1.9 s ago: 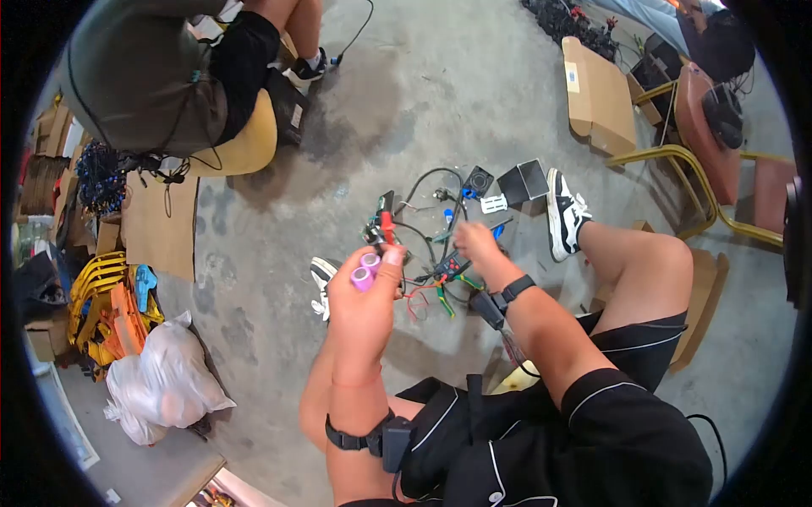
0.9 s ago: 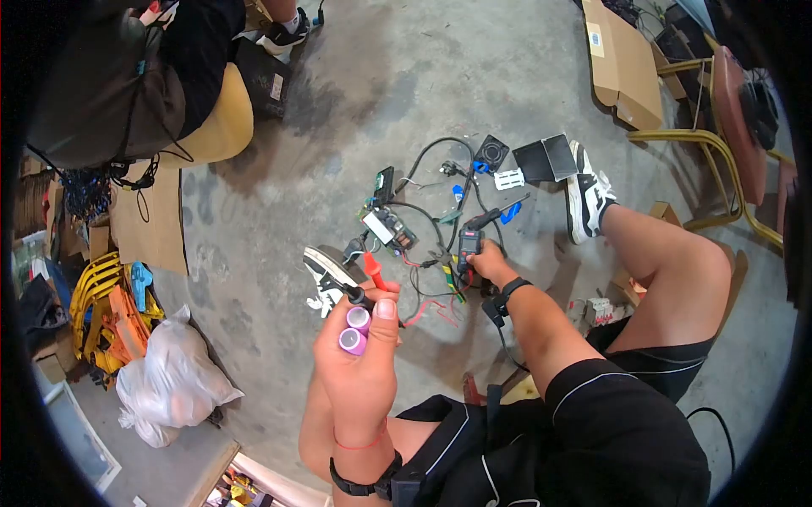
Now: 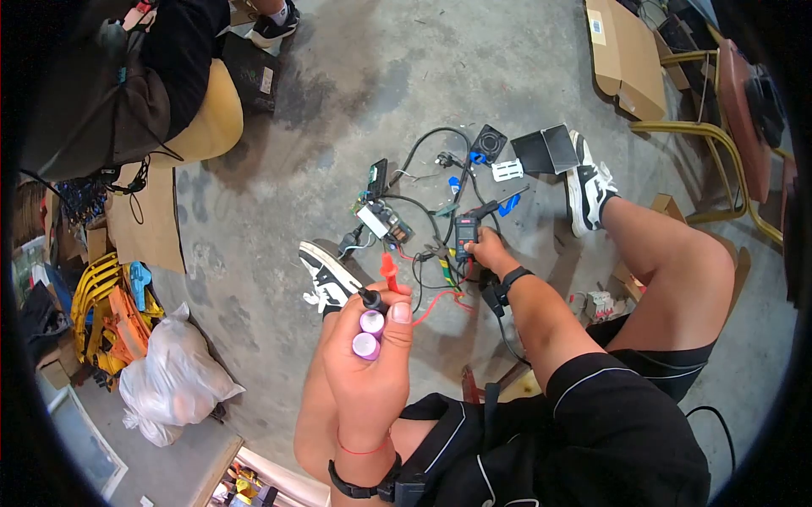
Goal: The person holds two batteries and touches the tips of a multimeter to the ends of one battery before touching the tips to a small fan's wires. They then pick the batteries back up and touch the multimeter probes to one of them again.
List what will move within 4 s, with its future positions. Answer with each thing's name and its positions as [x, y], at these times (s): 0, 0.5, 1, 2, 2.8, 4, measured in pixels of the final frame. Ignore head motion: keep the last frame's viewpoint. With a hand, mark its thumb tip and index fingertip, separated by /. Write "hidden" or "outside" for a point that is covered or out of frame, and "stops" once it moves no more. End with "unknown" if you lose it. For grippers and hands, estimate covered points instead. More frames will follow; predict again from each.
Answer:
pink cylindrical battery: [373, 322] [367, 318] [355, 350] [463, 415] [445, 365] [467, 382]
pink cylindrical battery: [365, 345] [361, 340] [341, 364] [441, 429] [428, 393] [421, 413]
red multimeter probe: [392, 281] [383, 275] [388, 317] [512, 398] [618, 390] [589, 406]
black multimeter probe: [372, 300] [365, 292] [367, 334] [489, 386] [628, 352] [532, 395]
black handheld multimeter: [466, 236] [467, 239] [497, 302] stops
left hand: [403, 307]/[401, 299] [396, 302]/[398, 295] [396, 346]/[407, 340] [491, 417]/[510, 384] [481, 380]/[471, 327] [476, 379]/[453, 347]
right hand: [465, 246]/[470, 236] [470, 247]/[477, 235] [508, 226]/[511, 210] [520, 368]/[481, 388] [597, 363]/[592, 338] [531, 393]/[537, 377]

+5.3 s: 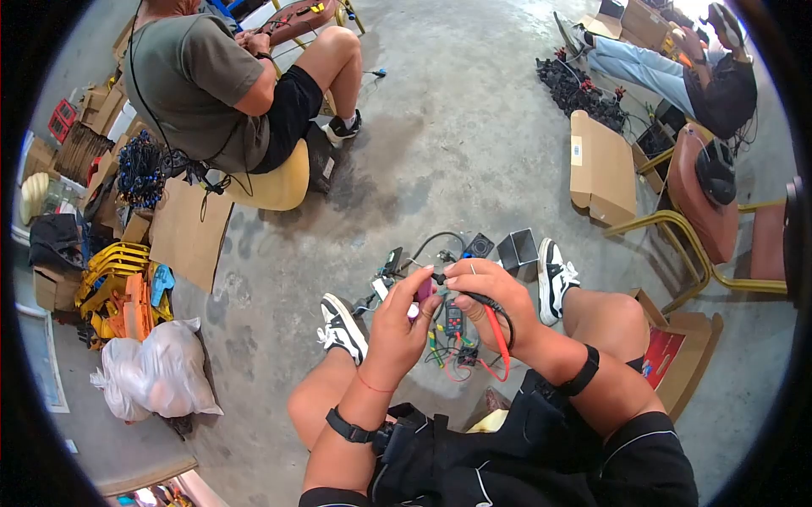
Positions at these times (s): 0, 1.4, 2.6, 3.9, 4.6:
pink cylindrical battery: [424, 289] [411, 288] [396, 281] [401, 267] [398, 267]
pink cylindrical battery: [412, 312] [385, 317] [403, 316] [405, 298] [401, 298]
red multimeter probe: [496, 327] [459, 314] [451, 324] [460, 286] [462, 286]
black multimeter probe: [464, 290] [426, 303] [356, 291] [360, 279] [357, 281]
left hand: [438, 299]/[430, 269] [409, 295]/[397, 269] [375, 279]/[383, 265] [388, 263]/[390, 258] [384, 265]/[387, 256]
right hand: [459, 298]/[455, 282] [454, 297]/[474, 289] [432, 327]/[434, 301] [443, 288]/[442, 273] [443, 288]/[441, 274]

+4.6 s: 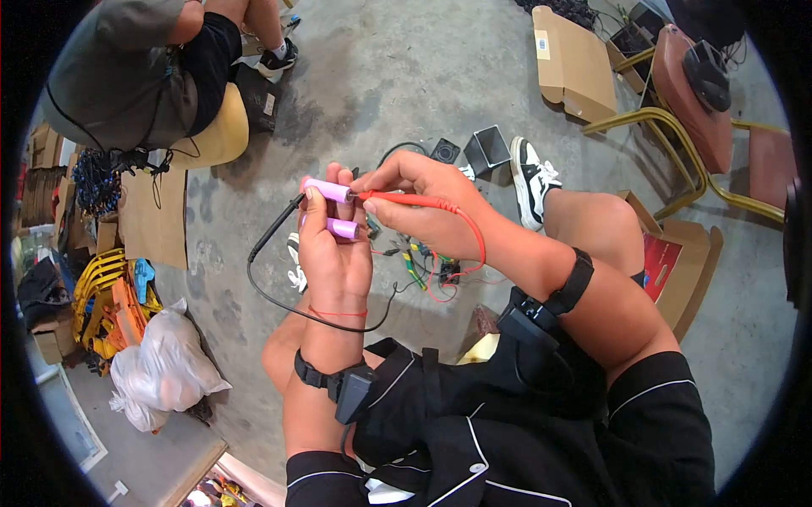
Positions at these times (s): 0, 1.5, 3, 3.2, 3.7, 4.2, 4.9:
pink cylindrical battery: [327, 190] [334, 192] [360, 163] [362, 159] [354, 165] [360, 162] [366, 158]
pink cylindrical battery: [337, 227] [341, 225] [332, 237] [334, 243] [333, 246] [342, 235] [351, 229]
red multimeter probe: [400, 199] [409, 199] [443, 144] [439, 140] [434, 147] [448, 144] [455, 139]
black multimeter probe: [282, 218] [285, 222] [283, 225] [285, 228] [281, 231] [300, 213] [307, 208]
left hand: [308, 192]/[312, 180] [310, 190]/[322, 179] [302, 189]/[322, 169] [300, 191]/[323, 162] [300, 193]/[326, 167] [314, 185]/[337, 163] [322, 179]/[345, 161]
right hand: [374, 206]/[372, 188] [373, 195]/[355, 186] [436, 120]/[397, 137] [436, 116]/[402, 132] [428, 123]/[395, 134] stops

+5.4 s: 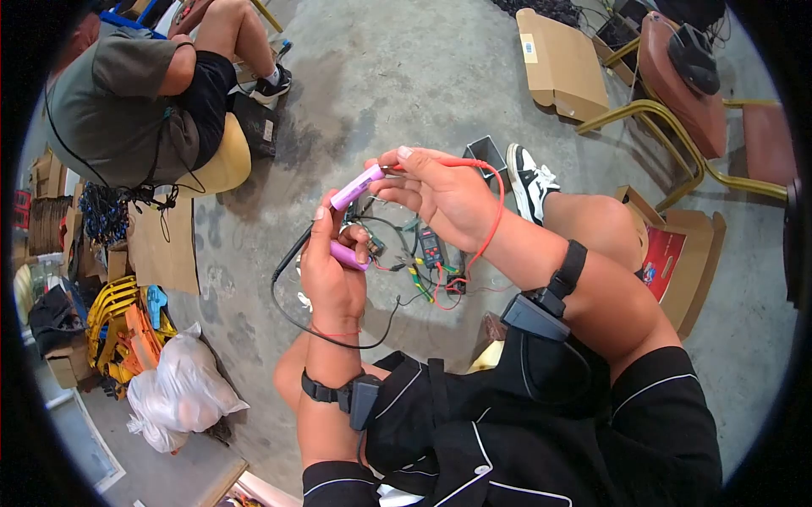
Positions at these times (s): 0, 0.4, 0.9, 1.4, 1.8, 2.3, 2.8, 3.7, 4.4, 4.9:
pink cylindrical battery: [357, 186] [356, 188] [356, 189] [356, 189] [356, 189] [349, 205] [335, 218] [359, 223] [434, 218] [421, 210]
pink cylindrical battery: [346, 255] [346, 257] [346, 258] [346, 257] [346, 257] [332, 252] [326, 251] [341, 245] hidden hidden
red multimeter probe: [438, 162] [437, 165] [437, 166] [437, 165] [437, 165] [432, 178] [413, 200] [411, 219] [447, 226] [449, 208]
black multimeter probe: [306, 237] [306, 238] [305, 238] [305, 236] [306, 237] [282, 256] [276, 262] [287, 254] [314, 248] [319, 272]
left hand: [315, 210]/[336, 191] [315, 212]/[336, 193] [316, 211]/[334, 193] [317, 212]/[333, 193] [316, 212]/[334, 193] [288, 215]/[308, 192] [272, 220]/[289, 195] [290, 213]/[315, 190] [330, 224]/[338, 209] [332, 244]/[344, 233]
right hand: [409, 149]/[383, 161] [407, 154]/[383, 163] [406, 154]/[382, 163] [407, 154]/[382, 164] [406, 155]/[382, 164] [396, 168]/[369, 181] [377, 194]/[354, 216] [396, 223]/[379, 214] [447, 232]/[460, 225] [448, 211]/[462, 202]

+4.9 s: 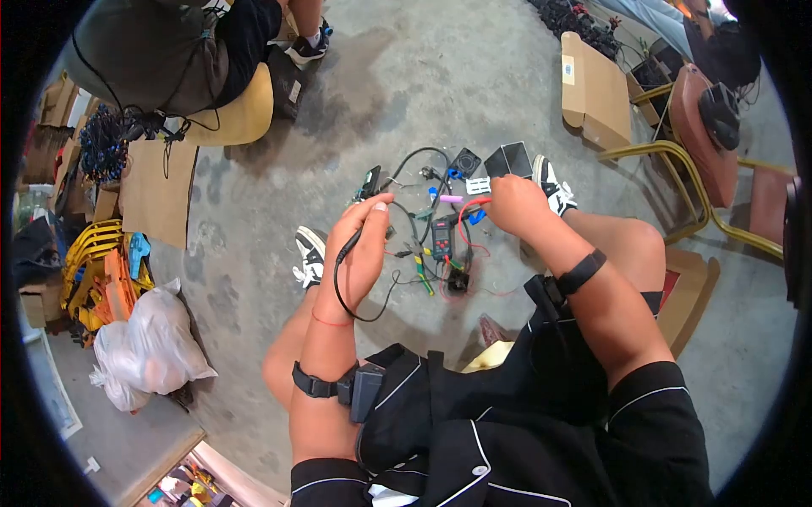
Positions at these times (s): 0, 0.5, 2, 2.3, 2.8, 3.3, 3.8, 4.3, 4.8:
pink cylindrical battery: hidden [326, 226] hidden [385, 257] [378, 216] [390, 206] [377, 195] [393, 176] [426, 167]
red multimeter probe: [486, 200] [474, 246] [479, 192] [508, 212] [476, 244] [459, 244] [469, 209] [496, 184] [524, 163]
black multimeter probe: [357, 236] [323, 236] [372, 234] [370, 231] [357, 195] [365, 190] [343, 188] [329, 192] [320, 208]
left hand: [381, 207]/[391, 201] [351, 205]/[350, 203] [397, 218]/[405, 201] [377, 219]/[394, 210] [348, 189]/[359, 181] [357, 184]/[372, 173] [336, 184]/[352, 172] [321, 178]/[338, 160] [307, 187]/[353, 182]
right hand: [486, 203]/[499, 197] [472, 247]/[471, 247] [469, 186]/[468, 188] [481, 198]/[466, 203] [448, 253]/[435, 227] [429, 246]/[425, 217] [438, 193]/[426, 193] [469, 164]/[451, 166] [509, 142]/[481, 149]

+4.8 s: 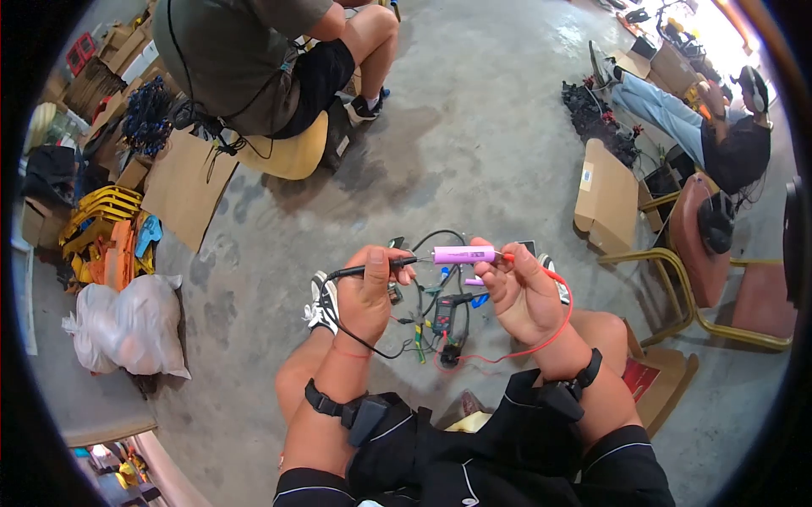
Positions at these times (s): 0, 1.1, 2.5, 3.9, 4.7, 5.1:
pink cylindrical battery: [463, 255] [460, 252] [464, 247] [467, 248] [335, 265] [288, 271]
red multimeter probe: [533, 265] [530, 263] [536, 265] [537, 266] [472, 329] [490, 329]
black multimeter probe: [377, 266] [385, 260] [391, 256] [392, 254] [394, 273] hidden
left hand: [375, 248]/[405, 253] [379, 239]/[405, 254] [381, 236]/[407, 253] [379, 236]/[412, 242] [405, 276]/[395, 240] [310, 269]/[291, 241]
right hand: [526, 248]/[505, 250] [519, 245]/[500, 247] [521, 245]/[511, 247] [519, 247]/[511, 249] [436, 338]/[427, 361] [473, 321]/[477, 324]

